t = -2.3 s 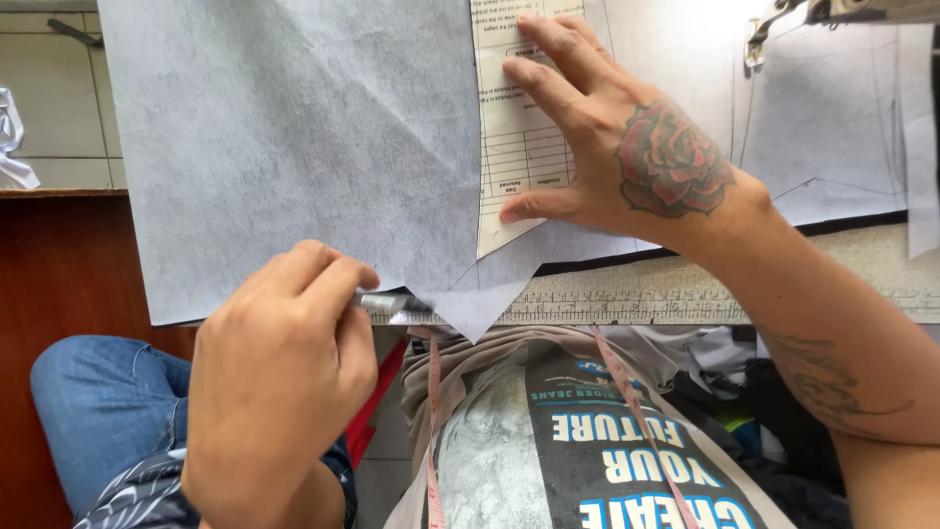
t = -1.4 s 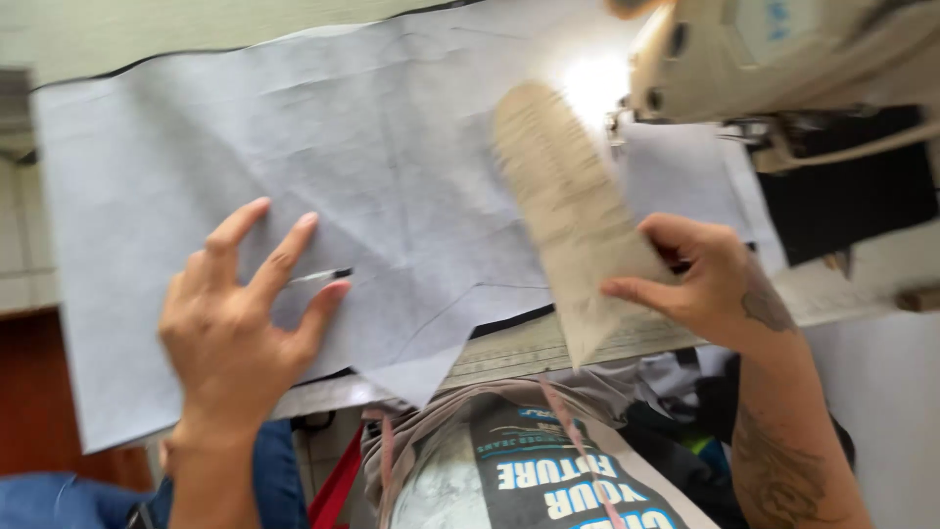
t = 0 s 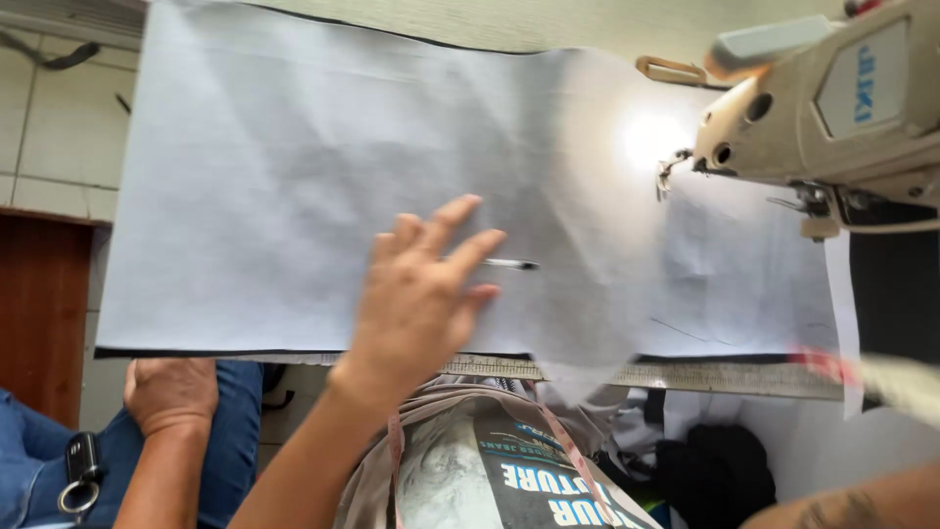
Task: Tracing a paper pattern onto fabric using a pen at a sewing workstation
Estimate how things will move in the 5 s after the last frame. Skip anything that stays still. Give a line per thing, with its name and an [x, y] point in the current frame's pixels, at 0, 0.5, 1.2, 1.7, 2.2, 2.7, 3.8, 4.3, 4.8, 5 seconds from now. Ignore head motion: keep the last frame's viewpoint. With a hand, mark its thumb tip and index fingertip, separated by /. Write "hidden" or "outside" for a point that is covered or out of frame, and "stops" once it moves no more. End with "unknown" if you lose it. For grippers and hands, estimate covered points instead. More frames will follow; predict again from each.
printed paper pattern template: [899, 382] [486, 236] [453, 189] [476, 203] [483, 197] [486, 208] [487, 207] [493, 197] stops
clear ballpoint pen with black end: [496, 263] [394, 231] [587, 205] [575, 210] [599, 205] [563, 192] [565, 191] [567, 184] stops
white fabric sheet layered on black cloth: [470, 198] [470, 194] [470, 194] [470, 194] [436, 208] stops
left hand: [493, 289]/[500, 236] [373, 245]/[393, 204] [441, 270]/[452, 190] [467, 260]/[471, 185] [482, 269]/[481, 193] [482, 268]/[483, 196] [490, 290]/[485, 196] [487, 288]/[493, 192] [491, 290]/[491, 199] [495, 287]/[493, 197]
right hand: [894, 376]/[908, 357] [567, 194]/[556, 152] [604, 210]/[586, 210] [539, 251]/[527, 233] [557, 253]/[548, 229] [508, 255]/[517, 209] stops

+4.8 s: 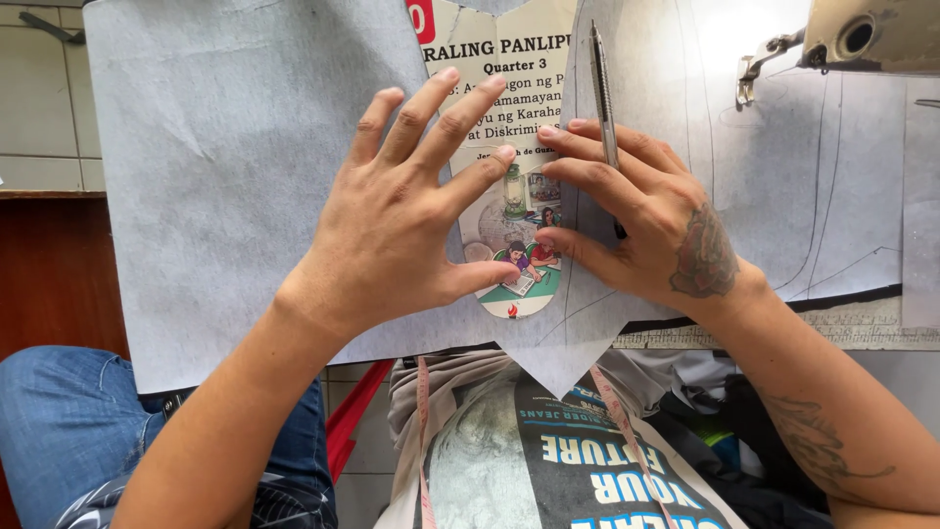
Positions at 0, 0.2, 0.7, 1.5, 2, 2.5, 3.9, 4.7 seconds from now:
clear ballpoint pen with black end: [607, 129] [607, 124] [692, 98] outside outside outside outside [598, 40]
left hand: [520, 269]/[510, 158] [524, 264]/[512, 156] [529, 275]/[513, 147] [529, 272]/[526, 85] [525, 271]/[521, 91] [523, 272]/[520, 86] stops
right hand: [540, 233]/[547, 171] [540, 229]/[547, 168] [598, 200]/[611, 115] outside outside outside outside [574, 22]/[571, 20]

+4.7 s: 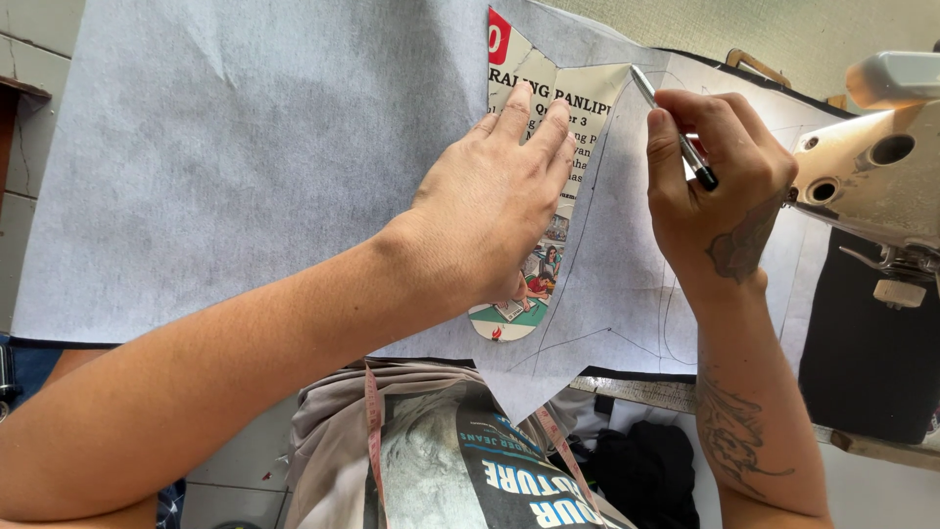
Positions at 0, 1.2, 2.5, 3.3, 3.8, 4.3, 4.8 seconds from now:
clear ballpoint pen with black end: [674, 128] [512, 397] [605, 379] [635, 129] [588, 84] [589, 101] [578, 57]
left hand: [517, 293]/[575, 132] [514, 307]/[575, 132] [517, 310]/[572, 130] [533, 296]/[578, 125] [526, 298]/[576, 137] [520, 294]/[577, 150] [572, 64]/[600, 60]
right hand: [662, 106]/[656, 103] [497, 396]/[498, 365] [581, 375]/[570, 373] [543, 280]/[603, 128] [529, 313]/[569, 93] [527, 308]/[566, 97] [528, 311]/[559, 90]

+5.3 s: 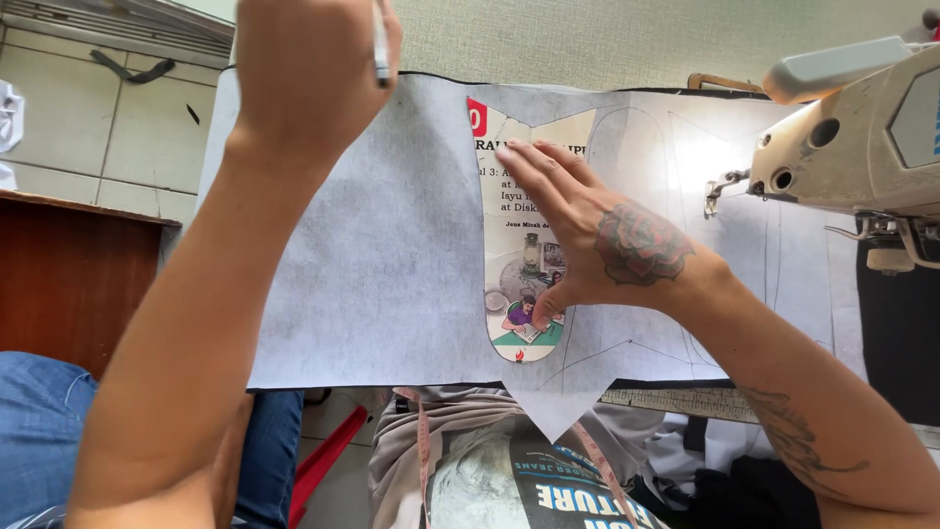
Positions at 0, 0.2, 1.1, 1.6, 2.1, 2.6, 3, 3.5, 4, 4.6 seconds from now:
printed paper pattern template: [521, 232] [521, 232] [521, 232] [521, 232] [521, 232] [564, 199] [615, 200] [677, 190] [700, 186] [547, 191]
clear ballpoint pen with black end: [379, 29] [389, 104] [466, 155] [477, 250] [516, 465] [450, 257] [505, 249] [563, 235] [612, 223] [464, 257]
white fabric sheet layered on black cloth: [448, 235] [448, 235] [448, 235] [448, 235] [448, 235] [492, 233] [531, 233] [571, 219] [567, 217] [550, 214]
left hand: [369, 17]/[366, 37] [398, 90]/[405, 75] [470, 142]/[468, 124] [477, 241]/[471, 245] [501, 474]/[493, 459] [517, 297]/[523, 228] [569, 288]/[576, 222] [639, 266]/[619, 215] [679, 308]/[693, 224] [534, 321]/[529, 228]
right hand: [532, 331]/[504, 164] [533, 327]/[499, 173] [530, 327]/[501, 173] [528, 326]/[502, 172] [531, 322]/[501, 172] [624, 300]/[625, 254] [813, 297]/[804, 296] [770, 282]/[757, 276] [787, 285]/[808, 247] [774, 298]/[794, 271]

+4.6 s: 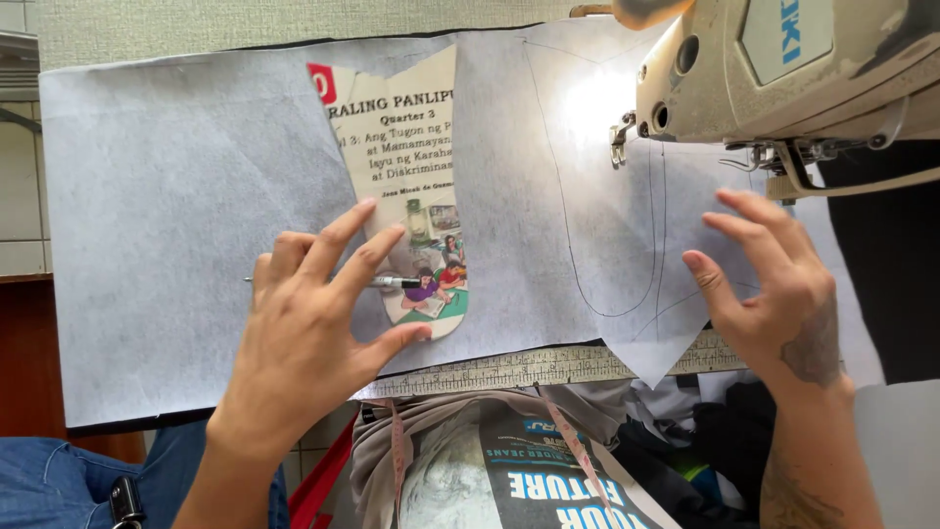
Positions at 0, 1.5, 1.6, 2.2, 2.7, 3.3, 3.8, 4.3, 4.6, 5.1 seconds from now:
printed paper pattern template: [408, 191] hidden hidden [466, 205] [470, 209] [453, 213] [460, 211] [456, 206] [458, 207] [466, 211]
clear ballpoint pen with black end: [335, 281] hidden hidden [457, 317] [674, 249] [509, 234] [507, 231] stops
left hand: [432, 330]/[403, 234] [99, 145]/[56, 136] [139, 164]/[105, 154] [490, 326]/[481, 246] [450, 278]/[455, 187] [433, 281]/[440, 188] [444, 276]/[446, 187] [448, 280]/[449, 186] [447, 276]/[450, 188] [475, 292]/[474, 189]
right hand: [688, 253]/[704, 219] [599, 280]/[594, 274] [593, 279]/[587, 267] [542, 346]/[504, 275] [716, 304]/[708, 252] [517, 315]/[504, 265] [521, 304]/[509, 266] [511, 312]/[506, 268] stops

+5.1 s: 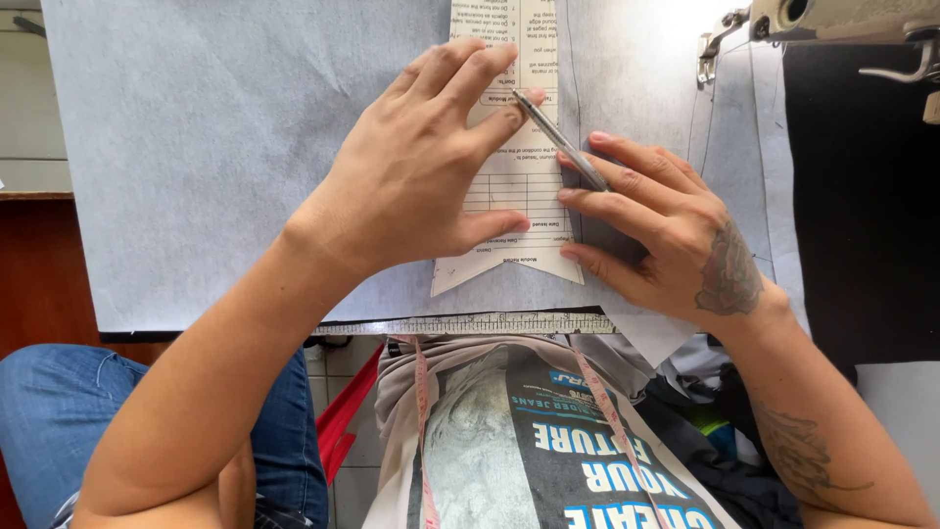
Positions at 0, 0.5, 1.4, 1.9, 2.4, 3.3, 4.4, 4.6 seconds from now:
clear ballpoint pen with black end: [567, 147] [568, 138] [671, 118] outside outside outside outside outside
left hand: [524, 224]/[535, 98] [541, 237]/[534, 109] [550, 239]/[540, 61] [551, 131]/[535, 55] [567, 137]/[533, 55] [552, 132]/[530, 53] [556, 128]/[524, 50] [560, 131]/[526, 50]
right hand: [562, 246]/[563, 199] [574, 238]/[563, 199] [664, 180]/[635, 153] outside outside outside outside outside

